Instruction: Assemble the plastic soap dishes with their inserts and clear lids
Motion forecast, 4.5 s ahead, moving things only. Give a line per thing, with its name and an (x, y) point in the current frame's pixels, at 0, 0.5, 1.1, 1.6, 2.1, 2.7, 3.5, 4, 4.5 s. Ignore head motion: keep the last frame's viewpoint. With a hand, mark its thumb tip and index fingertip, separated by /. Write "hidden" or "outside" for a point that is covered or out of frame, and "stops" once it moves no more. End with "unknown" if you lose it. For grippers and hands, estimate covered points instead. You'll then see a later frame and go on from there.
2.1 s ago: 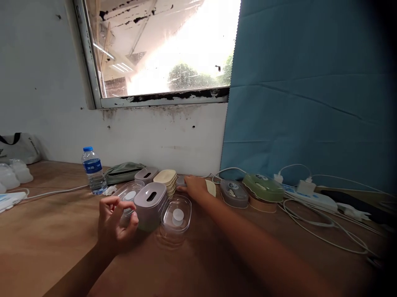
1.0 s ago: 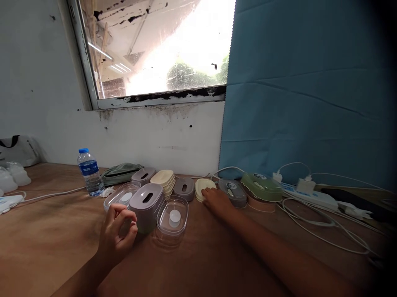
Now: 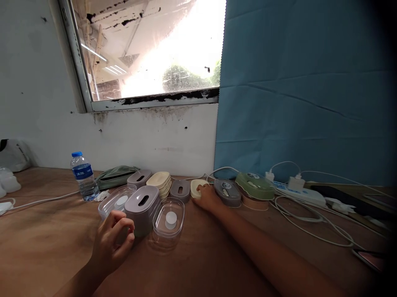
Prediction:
grey slotted soap dish shell: (228, 195) (223, 191) (239, 227) (242, 253) (239, 294) outside stops
clear lid with round sticker: (227, 188) (223, 186) (240, 221) (243, 243) (240, 280) (263, 264) (224, 233) (170, 217) (170, 221)
cream soap dish insert: hidden hidden hidden hidden (238, 293) outside stops
left hand: (129, 229)/(131, 232) (138, 236)/(140, 238) (147, 243)/(150, 246) (204, 275)/(217, 264) outside/(219, 254) (218, 290)/(217, 256) (215, 274)/(223, 267) (173, 226)/(178, 224) (175, 232)/(182, 226)
right hand: (194, 199)/(197, 190) (222, 195)/(224, 186) (242, 246)/(243, 217) (257, 288)/(246, 246) outside/(253, 296) outside/(275, 264) (300, 259)/(281, 254) (286, 268)/(283, 269) (277, 282)/(274, 280)

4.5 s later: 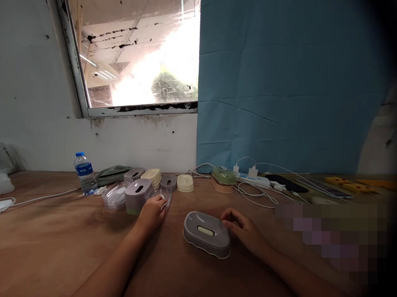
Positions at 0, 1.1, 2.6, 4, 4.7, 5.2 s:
grey slotted soap dish shell: (207, 233) (208, 229) (208, 230) (205, 225) (181, 162) (175, 177)
cream soap dish insert: (205, 231) (206, 243) (205, 241) (206, 245) (206, 240) (205, 240)
left hand: (165, 206)/(170, 202) (192, 242)/(195, 229) (192, 245)/(195, 233) (191, 232)/(194, 223) (182, 166)/(178, 166) (176, 180)/(174, 179)
right hand: (223, 220)/(223, 221) (221, 251)/(216, 209) (221, 253)/(210, 213) (222, 262)/(215, 208) (225, 271)/(208, 216) (224, 271)/(208, 219)

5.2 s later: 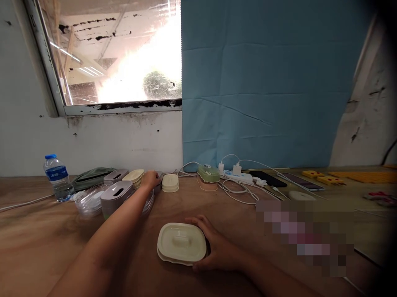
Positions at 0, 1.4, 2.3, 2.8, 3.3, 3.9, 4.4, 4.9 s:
cream soap dish insert: (181, 243) (182, 242) (181, 241) (181, 242) (180, 240) (172, 233) (169, 188) (160, 177)
left hand: (160, 180)/(158, 179) (159, 186)/(157, 182) (160, 184)/(157, 182) (159, 185)/(157, 183) (169, 187)/(170, 181) (147, 224)/(153, 222) (149, 228)/(155, 224) (150, 227)/(155, 223)
right hand: (199, 275)/(186, 221) (199, 275)/(186, 224) (199, 276)/(186, 226) (199, 276)/(185, 226) (194, 273)/(192, 240) (207, 243)/(193, 237) (185, 203)/(182, 199) (171, 181)/(172, 178)

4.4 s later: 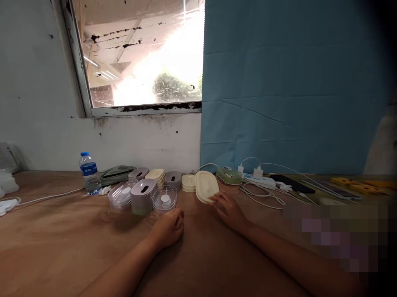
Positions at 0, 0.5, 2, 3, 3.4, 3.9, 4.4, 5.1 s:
cream soap dish insert: (207, 186) (188, 177) stops
green slotted soap dish shell: (229, 177) (229, 177) (223, 176) (212, 195) (208, 236) (210, 230) (212, 226) (211, 226)
clear lid with round sticker: (229, 172) (229, 172) (225, 170) (212, 189) (205, 227) (209, 220) (213, 210) (171, 191)
cream soap dish insert: hidden hidden hidden hidden (206, 235) (210, 230) (211, 226) (210, 224)
left hand: (180, 224)/(184, 221) (181, 224)/(185, 220) (181, 223)/(186, 221) (180, 220)/(186, 216) (187, 244)/(195, 223) (197, 249)/(196, 210) (198, 241)/(213, 239) (176, 207)/(183, 199)
right hand: (212, 203)/(208, 199) (192, 182)/(193, 179) (221, 181)/(222, 170) (217, 206)/(224, 193) (227, 260)/(222, 227) (223, 242)/(225, 218) (248, 209)/(228, 210) (233, 210)/(233, 220)

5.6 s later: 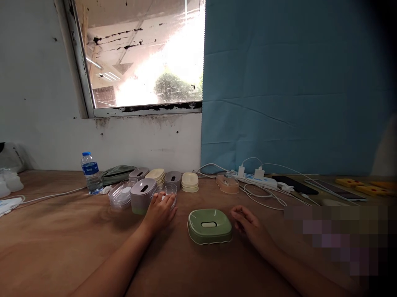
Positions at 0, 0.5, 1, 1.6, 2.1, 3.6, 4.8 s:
green slotted soap dish shell: (210, 226) (209, 226) (209, 229) (205, 221) (205, 222) (170, 174) (170, 174)
cream soap dish insert: (209, 224) (209, 225) (207, 228) (209, 243) (213, 253) stops
left hand: (175, 207)/(176, 197) (172, 211)/(177, 200) (195, 248)/(201, 228) (190, 230)/(191, 220) (185, 217)/(188, 214) (190, 232)/(196, 234) (191, 234)/(196, 235)
right hand: (231, 211)/(232, 215) (224, 234)/(219, 212) (226, 250)/(215, 212) (228, 261)/(217, 209) (231, 235)/(222, 219) (172, 177)/(172, 176) (175, 177)/(174, 175)

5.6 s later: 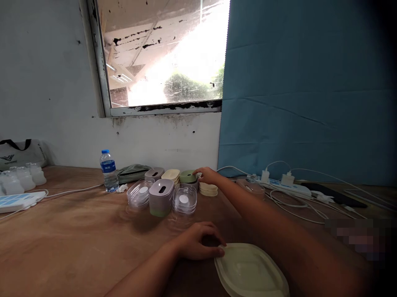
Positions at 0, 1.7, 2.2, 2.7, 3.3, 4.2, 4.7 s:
cream soap dish insert: (251, 271) (248, 270) (249, 270) (258, 263) (255, 249) (207, 179) (210, 179)
left hand: (225, 254)/(228, 248) (222, 251)/(227, 250) (224, 256)/(228, 249) (222, 260)/(223, 233) (203, 225)/(212, 223) (188, 215)/(197, 208) (196, 216)/(204, 207)
right hand: (194, 177)/(193, 175) (193, 180)/(191, 177) (193, 181)/(191, 176) (257, 234)/(247, 237) (283, 270)/(269, 269) (206, 186)/(206, 183) (236, 187)/(240, 176)

